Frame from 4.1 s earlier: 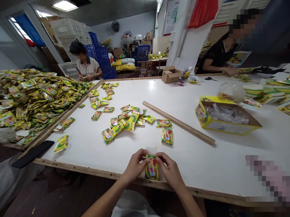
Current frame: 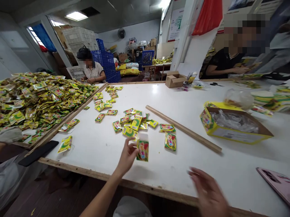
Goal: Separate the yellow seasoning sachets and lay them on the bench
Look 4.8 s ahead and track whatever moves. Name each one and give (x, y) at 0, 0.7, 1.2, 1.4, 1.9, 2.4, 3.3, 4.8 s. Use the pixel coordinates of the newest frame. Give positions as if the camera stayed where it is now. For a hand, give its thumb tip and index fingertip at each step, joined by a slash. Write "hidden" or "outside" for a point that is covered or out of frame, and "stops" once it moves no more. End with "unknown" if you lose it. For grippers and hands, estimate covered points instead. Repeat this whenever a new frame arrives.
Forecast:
yellow-green seasoning sachet: (143, 151) (154, 173) (154, 172) (154, 172) hidden hidden hidden hidden
yellow-green seasoning sachet: (130, 133) (130, 133) (130, 133) (130, 133) (130, 133) (132, 134) (169, 170) hidden
left hand: (139, 148)/(135, 138) (155, 165)/(153, 156) (154, 160)/(155, 160) (154, 158)/(155, 159) (140, 144)/(144, 136) (133, 141)/(134, 130) (156, 163)/(156, 157) unknown
right hand: (190, 175)/(189, 167) (159, 161)/(157, 157) (158, 160)/(158, 161) (158, 158)/(158, 160) unknown

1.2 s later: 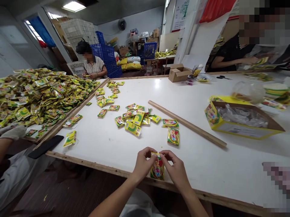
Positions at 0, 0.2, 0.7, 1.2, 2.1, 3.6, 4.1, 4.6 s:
yellow-green seasoning sachet: (133, 128) (133, 128) (133, 128) (135, 129) (173, 165) hidden hidden hidden
yellow-green seasoning sachet: hidden hidden hidden hidden (120, 126) (120, 126) (127, 125) (170, 172)
left hand: (157, 155)/(158, 154) (157, 152)/(157, 154) (142, 139)/(146, 131) (136, 136)/(136, 125) (158, 158)/(158, 152) unknown

